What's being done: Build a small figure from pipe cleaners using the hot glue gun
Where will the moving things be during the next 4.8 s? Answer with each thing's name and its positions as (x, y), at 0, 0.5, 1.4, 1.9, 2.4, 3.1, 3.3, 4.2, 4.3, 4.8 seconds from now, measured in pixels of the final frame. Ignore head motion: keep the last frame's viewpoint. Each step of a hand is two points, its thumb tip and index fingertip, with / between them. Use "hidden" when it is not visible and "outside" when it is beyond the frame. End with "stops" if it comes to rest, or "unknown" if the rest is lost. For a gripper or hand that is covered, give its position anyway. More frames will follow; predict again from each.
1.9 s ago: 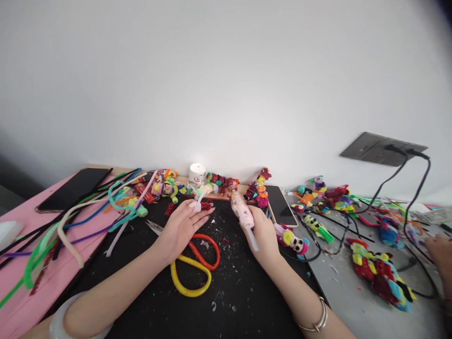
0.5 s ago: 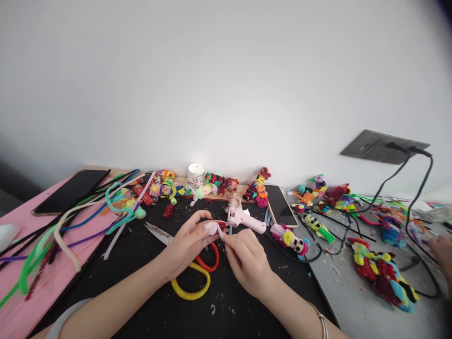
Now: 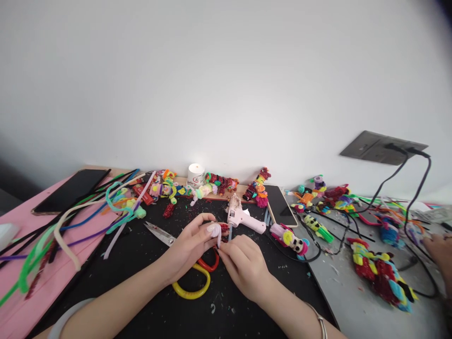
left hand: (215, 226)/(215, 220) (216, 228)/(220, 220) (215, 238)/(219, 230) (216, 237)/(219, 232) (217, 233)/(214, 226) (211, 223)/(211, 214) (211, 224)/(212, 216) (216, 227)/(216, 223) stops
right hand: (221, 250)/(219, 253) (218, 253)/(217, 255) (229, 237)/(223, 236) (231, 236)/(223, 234) (230, 236)/(223, 235) (228, 245)/(223, 246) (235, 239)/(233, 230) (224, 244)/(223, 251) (224, 245)/(222, 252) (226, 247)/(219, 245)

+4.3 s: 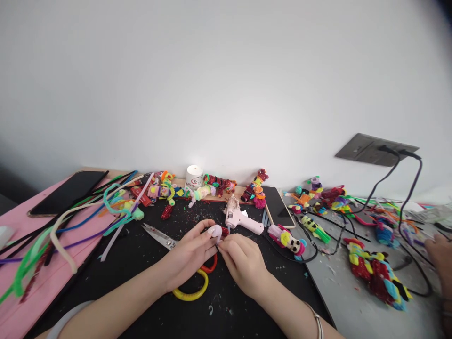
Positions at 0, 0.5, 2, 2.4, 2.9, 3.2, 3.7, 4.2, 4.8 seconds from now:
left hand: (215, 229)/(216, 224) (214, 231)/(217, 223) (211, 233)/(216, 221) (212, 231)/(214, 222) (214, 232)/(213, 223) (214, 233)/(214, 224) (215, 233)/(215, 226) (216, 233)/(214, 225) (215, 240)/(218, 231)

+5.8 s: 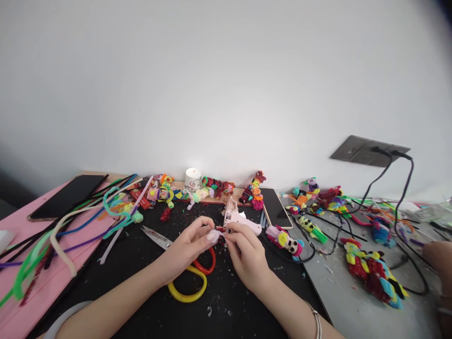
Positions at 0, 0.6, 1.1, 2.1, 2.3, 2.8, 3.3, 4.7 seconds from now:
lilac and glittery red pipe cleaner figure: (215, 234) (213, 233) (212, 231) (213, 234) (217, 242) (216, 236) (215, 235) (198, 210)
left hand: (215, 233)/(215, 230) (213, 229)/(213, 227) (212, 227)/(212, 225) (212, 231)/(213, 227) (216, 238)/(217, 235) (214, 232)/(216, 226) (213, 234)/(216, 228) (194, 211)/(195, 207)
right hand: (229, 240)/(222, 239) (231, 238)/(223, 236) (231, 239)/(225, 238) (222, 247)/(222, 233) (224, 242)/(221, 234) (226, 240)/(223, 229) (226, 241)/(221, 235) (229, 229)/(227, 216)

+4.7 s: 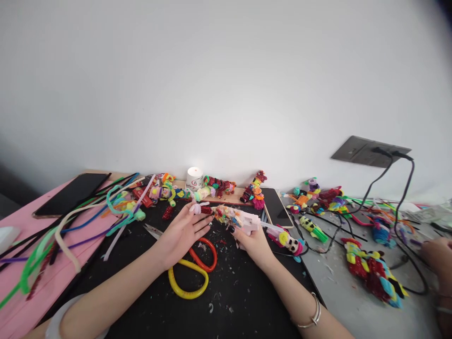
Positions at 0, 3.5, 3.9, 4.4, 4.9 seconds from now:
lilac and glittery red pipe cleaner figure: (200, 209) (202, 212) (199, 207) (201, 208) (208, 215)
left hand: (196, 210)/(196, 206) (200, 211)/(200, 205) (194, 207)/(193, 203) (198, 208)/(198, 203) (206, 217)/(204, 209)
right hand: (231, 228)/(228, 215) (227, 232)/(222, 220) (235, 225)/(231, 219) (246, 225)/(246, 207) (223, 242)/(220, 227)

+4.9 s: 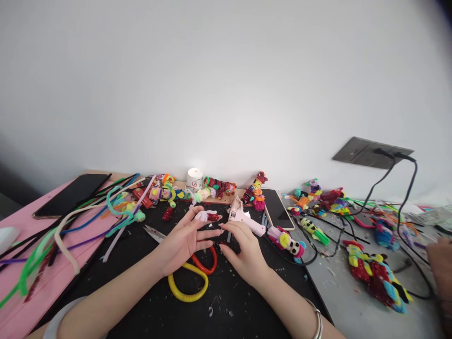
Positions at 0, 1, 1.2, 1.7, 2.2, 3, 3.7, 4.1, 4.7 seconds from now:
lilac and glittery red pipe cleaner figure: (208, 217) (211, 222) (207, 217) (207, 216) (210, 222) (214, 229) (205, 216) (202, 217) (200, 219)
left hand: (206, 218)/(204, 210) (209, 221)/(209, 213) (206, 217)/(205, 209) (206, 217)/(204, 210) (207, 221)/(207, 217) (210, 230)/(211, 224) (199, 216)/(205, 211) (194, 215)/(211, 212) (192, 214)/(207, 212)
right hand: (223, 244)/(220, 228) (236, 234)/(235, 247) (238, 231)/(237, 240) (235, 232)/(235, 244) (234, 232)/(226, 232) (232, 234)/(229, 237) (244, 221)/(235, 217) (244, 220)/(231, 219) (244, 221)/(229, 223)

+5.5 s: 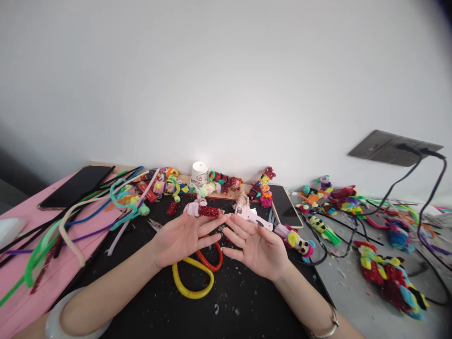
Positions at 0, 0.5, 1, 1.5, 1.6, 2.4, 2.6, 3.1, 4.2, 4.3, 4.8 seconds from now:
lilac and glittery red pipe cleaner figure: (201, 210) (208, 217) (217, 238) (221, 242) (221, 241) (224, 247) (228, 252) (224, 243) (203, 251) (205, 246) (216, 221)
left hand: (194, 209)/(214, 208) (199, 215)/(211, 210) (206, 238)/(216, 231) (211, 244)/(221, 236) (210, 243)/(220, 235) (214, 249)/(223, 241) (221, 257)/(229, 246) (215, 243)/(223, 235) (198, 241)/(208, 244) (200, 239)/(209, 239) (209, 220)/(215, 214)
right hand: (256, 224)/(232, 217) (247, 227)/(233, 217) (237, 228)/(230, 225) (238, 226)/(230, 224) (239, 225)/(230, 223) (237, 227)/(229, 226) (237, 227)/(230, 229) (240, 225)/(229, 224) (237, 249)/(235, 247) (236, 246)/(234, 245) (240, 229)/(236, 219)

